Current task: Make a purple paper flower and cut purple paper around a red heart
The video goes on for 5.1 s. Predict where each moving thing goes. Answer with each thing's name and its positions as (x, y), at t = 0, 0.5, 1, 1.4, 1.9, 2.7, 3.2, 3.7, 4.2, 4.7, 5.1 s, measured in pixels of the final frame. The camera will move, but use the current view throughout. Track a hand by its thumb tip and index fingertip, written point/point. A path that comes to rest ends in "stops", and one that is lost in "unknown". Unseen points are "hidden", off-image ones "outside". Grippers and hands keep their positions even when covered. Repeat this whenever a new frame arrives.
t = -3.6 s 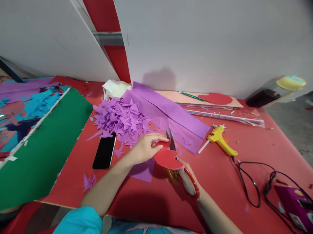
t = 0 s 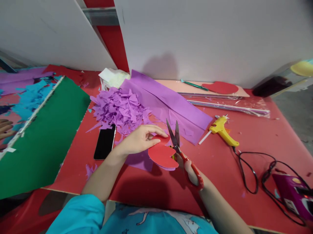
red and yellow handled scissors: (178, 151) (175, 152) (174, 153) (174, 153) (180, 141) stops
red paper heart template: (163, 153) (160, 155) (160, 153) (159, 152) (161, 147) (168, 161) (161, 178) (159, 174) (159, 175) (165, 192) (165, 192)
purple paper heart: (167, 168) (165, 170) (164, 170) (165, 168) hidden hidden (151, 142) (152, 145) stops
small purple paper rectangle: (140, 160) (140, 160) (140, 160) (140, 160) (140, 160) (140, 160) (140, 160) (140, 160) (142, 163) (150, 147) (161, 156)
left hand: (159, 141)/(168, 138) (158, 142)/(167, 140) (159, 143)/(166, 140) (158, 141)/(166, 138) (154, 131)/(164, 125) (159, 140)/(161, 133) (143, 129)/(140, 122) (143, 132)/(144, 124) (150, 153)/(146, 149) (145, 140)/(144, 141) (158, 153)/(153, 145)
right hand: (189, 160)/(168, 158) (185, 162)/(166, 162) (184, 162)/(167, 163) (173, 159)/(175, 166) (178, 146)/(181, 143) (173, 149)/(173, 147) (165, 158)/(162, 159) (166, 155)/(164, 157) (167, 158)/(167, 160) (167, 159)/(165, 164) (169, 158)/(170, 160)

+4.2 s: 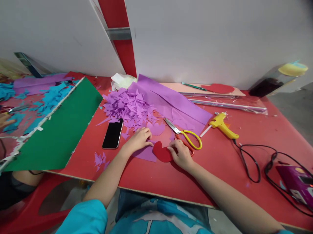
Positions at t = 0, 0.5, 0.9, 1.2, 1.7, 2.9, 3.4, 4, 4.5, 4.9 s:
red paper heart template: (162, 152) (168, 164) (168, 164) (168, 164) (168, 164) (168, 164) (163, 161) (166, 151) (164, 144) (165, 144)
small purple paper rectangle: (146, 152) (154, 136) (164, 141) (164, 156) (166, 161) (160, 145) (155, 138) (159, 144) (164, 144) (165, 145)
left hand: (154, 145)/(150, 141) (149, 131)/(149, 131) (162, 140)/(157, 133) (170, 154)/(171, 142) (171, 159)/(174, 144) (158, 133)/(154, 129) (153, 130)/(150, 127) (157, 133)/(154, 133) (163, 136)/(162, 144) (164, 138)/(167, 143)
right hand: (170, 147)/(169, 149) (170, 147)/(168, 152) (172, 146)/(173, 147) (176, 145)/(174, 142) (175, 141)/(173, 142) (175, 145)/(171, 147) (162, 180)/(156, 158) (173, 149)/(168, 149) (172, 149)/(165, 144) (175, 147)/(166, 141)

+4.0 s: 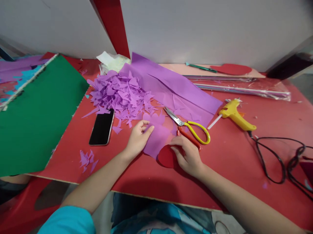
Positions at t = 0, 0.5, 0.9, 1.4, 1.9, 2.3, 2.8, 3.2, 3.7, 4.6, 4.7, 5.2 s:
red paper heart template: (167, 155) (164, 145) (165, 144) (168, 142) (169, 142) (169, 144) (167, 135) (169, 138) (165, 135) (172, 146) (171, 149) (169, 140)
small purple paper rectangle: (157, 140) (163, 141) (165, 142) (166, 140) (167, 143) (167, 144) (166, 136) (167, 140) (166, 135) (171, 146) (169, 149) (168, 139)
left hand: (155, 126)/(151, 126) (162, 130)/(161, 139) (164, 132)/(167, 138) (166, 137)/(167, 135) (167, 139)/(163, 139) (169, 141)/(169, 137) (163, 133)/(162, 128) (166, 137)/(166, 134) (158, 129)/(156, 129) (170, 146)/(170, 137) (171, 147)/(171, 138) (164, 140)/(158, 121)
right hand: (175, 145)/(168, 146) (174, 146)/(165, 140) (177, 143)/(166, 137) (175, 142)/(180, 127) (176, 139)/(179, 134) (178, 137)/(179, 141) (172, 142)/(177, 136) (175, 139)/(177, 138) (175, 140)/(179, 133) (180, 135)/(177, 135) stops

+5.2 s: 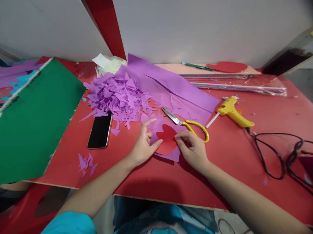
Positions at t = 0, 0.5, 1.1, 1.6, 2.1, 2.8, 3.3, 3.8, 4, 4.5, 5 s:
red and yellow handled scissors: (182, 124) (182, 124) (183, 125) (184, 124) (180, 123) (192, 132) (191, 132) (190, 132) (189, 133) (190, 134) (193, 134)
red paper heart template: (166, 140) (167, 141) (161, 129) (166, 113) (155, 113) (156, 109) (158, 110) (164, 116) (164, 115) (165, 115) (167, 115)
small purple paper rectangle: (166, 140) (165, 143) (160, 129) (165, 113) (155, 112) (155, 109) (157, 108) (162, 114) (163, 114) (164, 114) (166, 114)
left hand: (162, 141)/(156, 122) (162, 142)/(167, 134) (154, 130)/(161, 121) (158, 114)/(171, 101) (147, 114)/(160, 99) (146, 112)/(155, 91) (147, 113)/(156, 91) (153, 116)/(164, 97) (154, 117)/(166, 97) (155, 118)/(165, 97) (157, 117)/(165, 98)
right hand: (178, 137)/(176, 137) (178, 136)/(178, 139) (184, 133)/(180, 135) (177, 135)/(178, 127) (183, 132)/(184, 124) (206, 143)/(181, 142) unknown

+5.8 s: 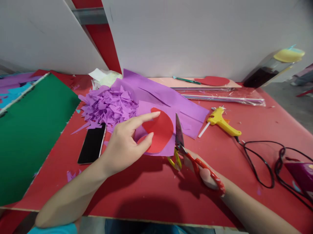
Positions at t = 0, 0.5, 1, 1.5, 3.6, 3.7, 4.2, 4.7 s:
right hand: (210, 175)/(171, 152) (206, 170)/(172, 156) (205, 167)/(179, 164) (204, 166)/(173, 159) (204, 163)/(171, 150) (205, 164)/(172, 157) stops

